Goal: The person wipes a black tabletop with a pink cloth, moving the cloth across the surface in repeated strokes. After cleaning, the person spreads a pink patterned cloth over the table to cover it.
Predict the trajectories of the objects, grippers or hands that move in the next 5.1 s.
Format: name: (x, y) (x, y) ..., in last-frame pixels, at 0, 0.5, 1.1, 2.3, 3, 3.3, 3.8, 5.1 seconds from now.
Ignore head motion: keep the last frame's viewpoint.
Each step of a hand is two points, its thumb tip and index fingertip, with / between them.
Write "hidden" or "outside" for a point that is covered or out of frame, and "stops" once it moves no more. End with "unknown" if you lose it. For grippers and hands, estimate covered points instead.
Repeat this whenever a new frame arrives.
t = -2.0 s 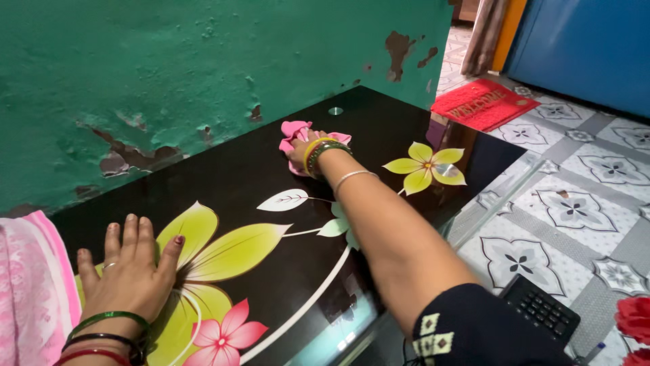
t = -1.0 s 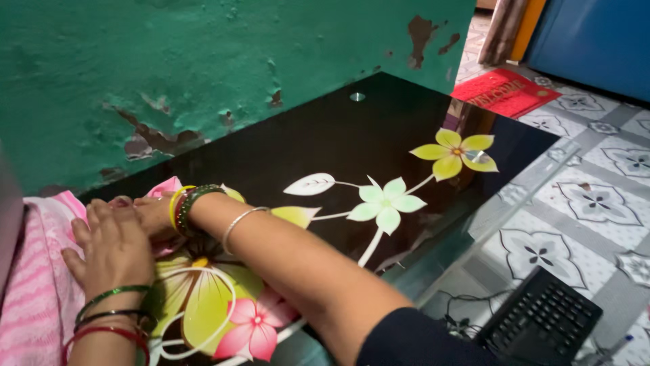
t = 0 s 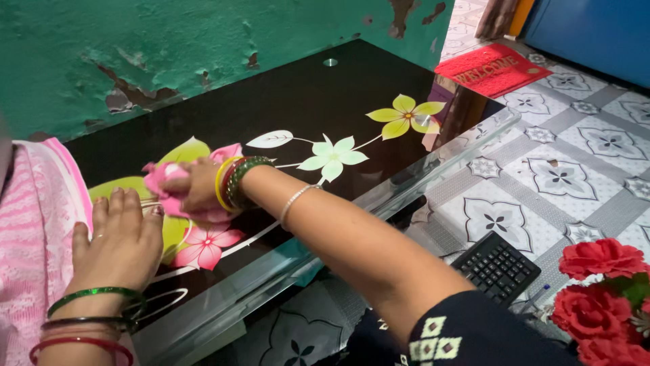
small pink wiping cloth: (188, 180) (268, 134) (191, 195) (309, 163) (261, 208) (216, 234) (199, 253) outside
left hand: (155, 216)/(131, 190) (174, 236)/(123, 216) (147, 249)/(109, 235) (183, 242)/(121, 211) (173, 252)/(111, 220) (182, 264)/(122, 230) (185, 318)/(116, 297) outside
right hand: (205, 215)/(175, 203) (271, 169)/(254, 158) (232, 235)/(190, 228) (284, 189)/(289, 155) (253, 238)/(247, 208) (208, 278)/(201, 243) (190, 296)/(184, 264) (44, 331)/outside

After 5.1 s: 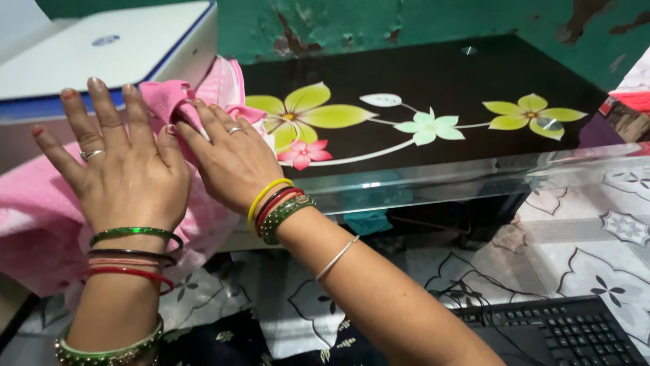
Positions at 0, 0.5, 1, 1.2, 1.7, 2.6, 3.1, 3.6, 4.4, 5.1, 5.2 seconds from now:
small pink wiping cloth: (190, 109) (216, 92) (289, 120) (299, 127) (329, 122) (419, 113) (325, 134) (413, 127) (414, 134) (322, 131) (334, 129)
left hand: (163, 132)/(126, 86) (153, 120)/(110, 75) (257, 118)/(229, 76) (274, 126)/(251, 87) (289, 139)/(267, 110) (311, 144)/(292, 120) (297, 154)/(269, 130) (299, 153)/(272, 129) (299, 148)/(279, 117) (298, 135)/(284, 103) (300, 139)/(288, 109)
right hand: (204, 155)/(184, 122) (229, 136)/(203, 98) (264, 158)/(274, 120) (271, 168)/(279, 124) (310, 139)/(324, 114) (395, 141)/(401, 122) (306, 162)/(313, 138) (389, 143)/(405, 124) (407, 159)/(406, 139) (300, 159)/(307, 136) (310, 151)/(319, 131)

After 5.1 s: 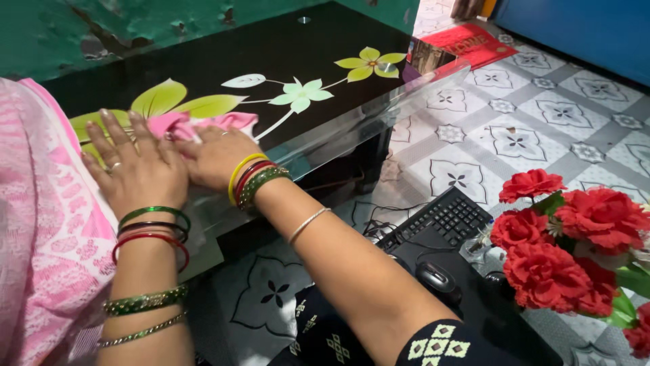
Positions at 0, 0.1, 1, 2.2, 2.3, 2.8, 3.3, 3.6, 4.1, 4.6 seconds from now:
small pink wiping cloth: (193, 128) (205, 122) (294, 86) (225, 93) (189, 111) (259, 80) (306, 85) (201, 150) (252, 127) (204, 172)
left hand: (166, 139)/(131, 110) (170, 144)/(139, 115) (188, 146)/(146, 123) (173, 141)/(135, 122) (167, 134)/(130, 119) (164, 129)/(129, 122) (165, 125)/(131, 116) (162, 133)/(132, 118) (144, 145)/(121, 107) (138, 113)/(154, 108)
right hand: (181, 165)/(178, 139) (189, 154)/(189, 129) (273, 107)/(279, 82) (226, 129)/(224, 115) (199, 144)/(194, 131) (279, 110)/(268, 97) (306, 116)/(308, 109) (192, 176)/(195, 163) (252, 143)/(257, 133) (221, 214)/(201, 182)

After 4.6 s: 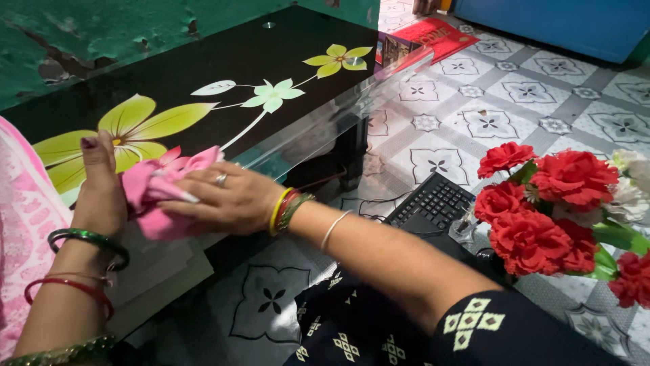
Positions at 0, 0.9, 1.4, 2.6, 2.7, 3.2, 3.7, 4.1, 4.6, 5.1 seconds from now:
small pink wiping cloth: (165, 188) (237, 144) (225, 154) (295, 104) (306, 98) (303, 95) (306, 97) (319, 88) (305, 69) (278, 97)
left hand: (86, 135)/(105, 129) (136, 155)/(99, 132) (175, 143)/(141, 119) (197, 150)/(159, 125) (199, 154)/(160, 131) (256, 111)/(224, 81) (265, 108)/(225, 83) (272, 111)/(234, 85) (268, 111)/(228, 81) (253, 114)/(216, 82)
right hand: (188, 229)/(162, 198) (246, 188)/(239, 148) (214, 177)/(221, 166) (298, 113)/(301, 113) (305, 105)/(310, 106) (300, 105)/(302, 90) (302, 113)/(303, 111) (314, 108)/(311, 100) (300, 83)/(295, 78) (270, 123)/(269, 114)

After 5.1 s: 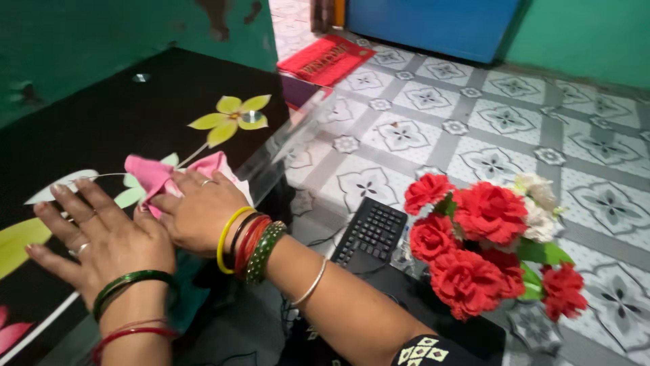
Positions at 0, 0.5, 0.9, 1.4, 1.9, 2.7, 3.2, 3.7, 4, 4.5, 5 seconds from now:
small pink wiping cloth: (178, 178) (122, 174) (223, 121) (165, 157) (114, 150) (42, 197) (125, 131) (68, 155) (104, 136) (84, 150) (7, 202)
left hand: (143, 212)/(80, 183) (132, 208)/(74, 191) (143, 214)/(86, 201) (66, 222)/(31, 205) (55, 229)/(27, 214) (61, 225)/(25, 178) (38, 232)/outside (47, 235)/outside (45, 231)/outside (49, 240)/outside (54, 248)/outside
right hand: (170, 215)/(171, 198) (148, 219)/(108, 194) (220, 149)/(210, 142) (168, 178)/(147, 162) (106, 175)/(89, 151) (55, 223)/(37, 219) (123, 163)/(121, 150) (55, 178)/(59, 158) (103, 179)/(97, 169) (75, 177)/(78, 161) (13, 242)/outside

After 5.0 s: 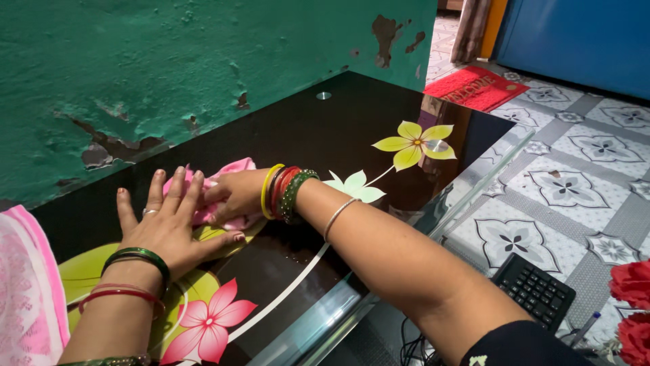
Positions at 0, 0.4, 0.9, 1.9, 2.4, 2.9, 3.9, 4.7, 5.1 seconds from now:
small pink wiping cloth: (211, 190) (291, 139) (218, 178) (283, 134) (205, 193) (277, 152) (196, 165) (281, 120) (127, 178)
left hand: (236, 239)/(196, 170) (237, 234)/(198, 174) (238, 234)/(185, 175) (236, 229)/(181, 184) (223, 224)/(172, 185) (215, 218)/(170, 185) (184, 199)/(134, 185) (178, 209)/(128, 200) (139, 185)/(96, 172)
right hand: (211, 227)/(200, 212) (274, 159)/(281, 146) (226, 210)/(221, 193) (281, 164)/(275, 143) (229, 219)/(208, 206) (280, 184)/(276, 178) (195, 196)/(187, 175) (258, 143)/(263, 130) (143, 227)/(133, 215)

